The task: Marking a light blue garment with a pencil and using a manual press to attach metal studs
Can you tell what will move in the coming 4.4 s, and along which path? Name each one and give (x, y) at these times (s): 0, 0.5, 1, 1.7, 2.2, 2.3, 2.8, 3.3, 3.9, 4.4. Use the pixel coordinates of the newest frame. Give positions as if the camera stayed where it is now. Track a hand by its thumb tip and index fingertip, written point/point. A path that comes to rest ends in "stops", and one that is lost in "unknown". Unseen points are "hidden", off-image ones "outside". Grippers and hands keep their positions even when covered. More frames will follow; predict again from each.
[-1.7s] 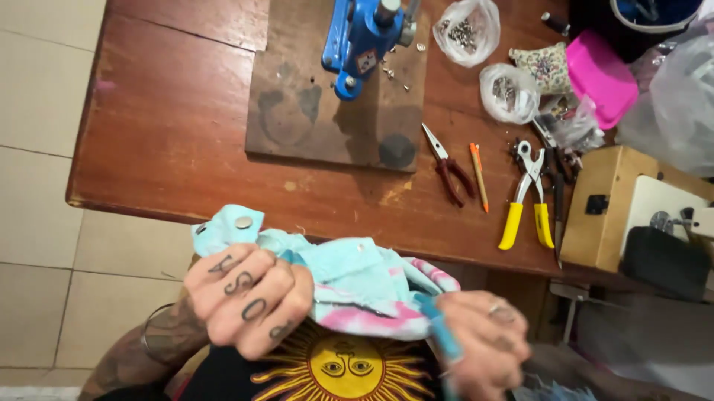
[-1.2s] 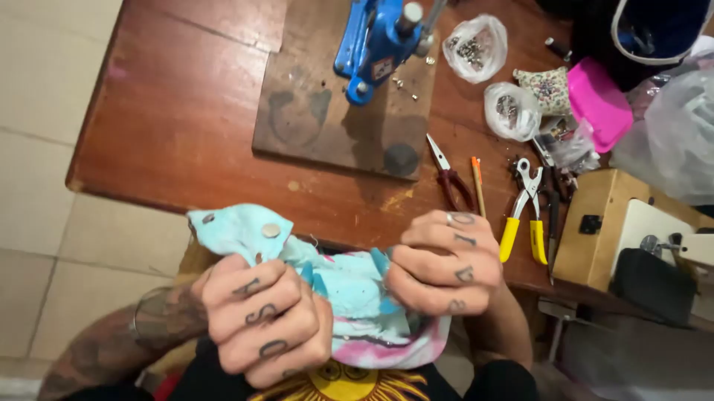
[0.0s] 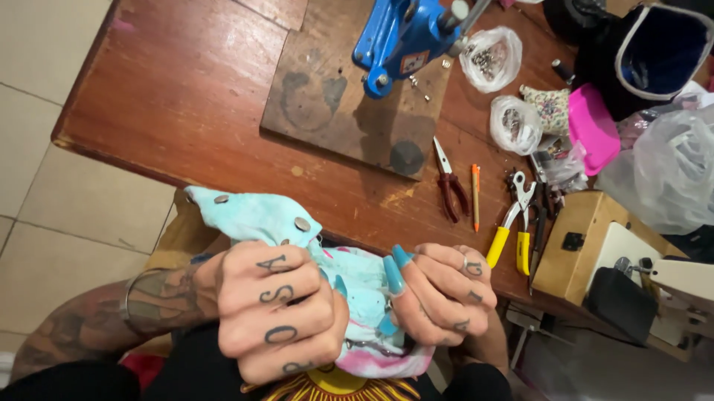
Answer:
light blue and pink garment: (359, 303) (356, 300) (353, 313) (342, 319) (346, 309) (352, 305) (356, 281) (340, 278) (358, 247) (339, 227)
left hand: (337, 305)/(308, 322) (348, 310)/(310, 330) (342, 334)/(300, 335) (328, 293)/(309, 296) (343, 266)/(321, 278) (350, 265)/(323, 275) (371, 304)/(320, 263) (350, 261)/(320, 271) (369, 231)/(359, 223) (308, 184)/(308, 180)
right hand: (463, 262)/(460, 270) (452, 276)/(449, 283) (387, 305)/(376, 305) (343, 366)/(370, 284) (363, 327)/(368, 262) (364, 341)/(368, 262) (381, 282)/(373, 265) (366, 265)/(379, 262) (360, 183)/(367, 205) (552, 133)/(552, 140)

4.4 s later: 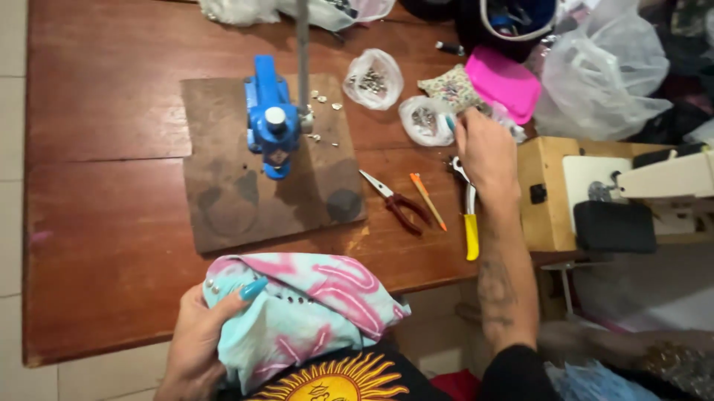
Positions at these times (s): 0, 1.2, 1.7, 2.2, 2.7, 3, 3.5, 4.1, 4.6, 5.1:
light blue and pink garment: (301, 312) (296, 328) (297, 329) (302, 327) (299, 325) (295, 329) (302, 329) (297, 329) (292, 333) (291, 327)
small metal stud cap: hidden hidden hidden (365, 102) (305, 218) (307, 248) (321, 296) (302, 231) (293, 296) (301, 289)
left hand: (254, 292)/(254, 285) (265, 328)/(268, 318) (276, 324)/(277, 316) (285, 317)/(284, 308) (285, 318)/(285, 311) (287, 314)/(280, 311) (318, 306)/(286, 337) (283, 308)/(265, 326) (290, 304)/(260, 336) (294, 295)/(258, 338)
right hand: (453, 123)/(458, 128) (356, 76)/(369, 68) (375, 77)/(385, 80) (361, 99)/(358, 91) (316, 217)/(313, 215) (316, 242)/(318, 238) (326, 299)/(332, 296) (308, 228)/(305, 223) (311, 281)/(307, 271) (307, 286)/(312, 285)

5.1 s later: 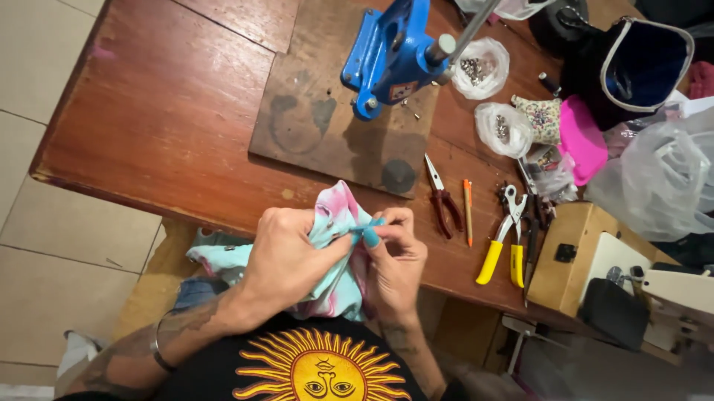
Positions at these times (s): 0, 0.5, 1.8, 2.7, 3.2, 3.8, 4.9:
light blue and pink garment: (337, 262) (333, 265) (303, 267) (322, 291) (324, 295) (335, 297) (339, 203)
left hand: (356, 232)/(308, 256) (351, 223)/(314, 248) (299, 234)/(276, 245) (339, 265)/(303, 263) (340, 264)/(300, 266) (345, 279)/(315, 279) (368, 130)/(364, 117)
right hand: (366, 231)/(369, 233) (355, 220)/(362, 215) (335, 206)/(331, 205) (352, 273)/(351, 263) (353, 275)/(352, 267) (351, 278)/(350, 276) (411, 103)/(404, 108)

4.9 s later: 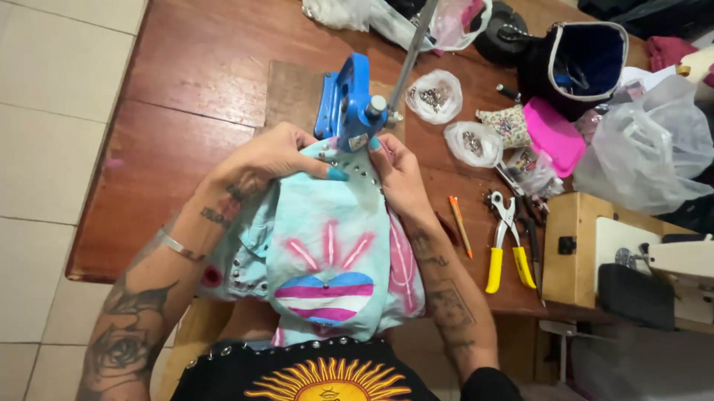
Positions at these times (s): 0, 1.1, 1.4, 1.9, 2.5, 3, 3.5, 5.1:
light blue and pink garment: (324, 245) (323, 230) (323, 230) (321, 229) (319, 226) (321, 226) (320, 225) (306, 229)
left hand: (333, 177)/(330, 165) (339, 155)/(322, 147) (335, 161)/(320, 152) (334, 161)/(321, 151) (329, 158)/(320, 145) (326, 162)/(320, 145) (324, 164)/(316, 145) (328, 161)/(306, 140)
right hand: (369, 144)/(364, 149) (373, 132)/(371, 133) (375, 133)/(373, 137) (368, 139)/(370, 149) (366, 125)/(368, 131) (370, 130)/(370, 133) (366, 144)/(369, 148) unknown

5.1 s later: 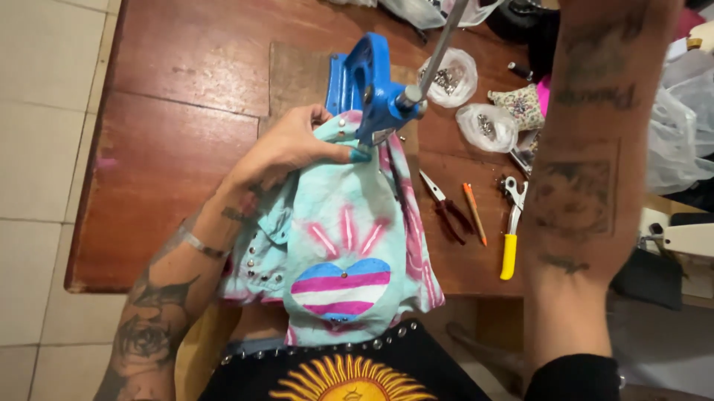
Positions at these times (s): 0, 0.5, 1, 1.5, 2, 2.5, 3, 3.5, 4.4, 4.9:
light blue and pink garment: (337, 232) (335, 240) (340, 237) (345, 233) (361, 250) (429, 340) (461, 398) (419, 334) (397, 282) (406, 300)
metal lever of the blue hand press: hidden (455, 188) (474, 173) (440, 92) stops
left hand: (358, 159)/(332, 135) (356, 165)/(333, 143) (363, 162)/(339, 139) (360, 165)/(343, 135) (358, 179)/(350, 157) (425, 280)/(424, 296) (463, 351)/(454, 358) (399, 282)/(394, 296) (379, 228)/(370, 245) (382, 281)/(379, 278)

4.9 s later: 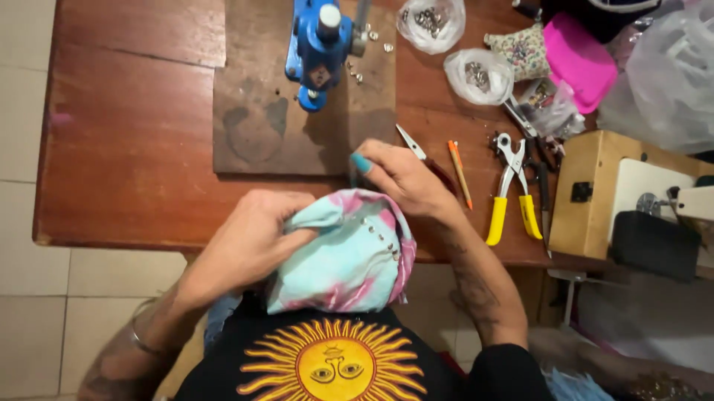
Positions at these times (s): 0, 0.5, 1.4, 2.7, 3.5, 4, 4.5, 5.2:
light blue and pink garment: (344, 254) (335, 285) (340, 281) (323, 240) (326, 246) (327, 248) (326, 246) (323, 237)
left hand: (317, 233)/(315, 230) (338, 291)/(331, 290) (338, 301)/(325, 289) (315, 188)/(318, 205) (328, 252)/(326, 234) (333, 249)/(321, 233) (331, 248)/(321, 227) (319, 222)/(314, 204)
right hand: (362, 162)/(358, 170) (371, 205)/(376, 216) (363, 177)/(373, 194) (344, 139)/(355, 158) (346, 149)/(358, 173) (349, 147)/(359, 171) (345, 145)/(357, 167) (369, 122)/(380, 139)

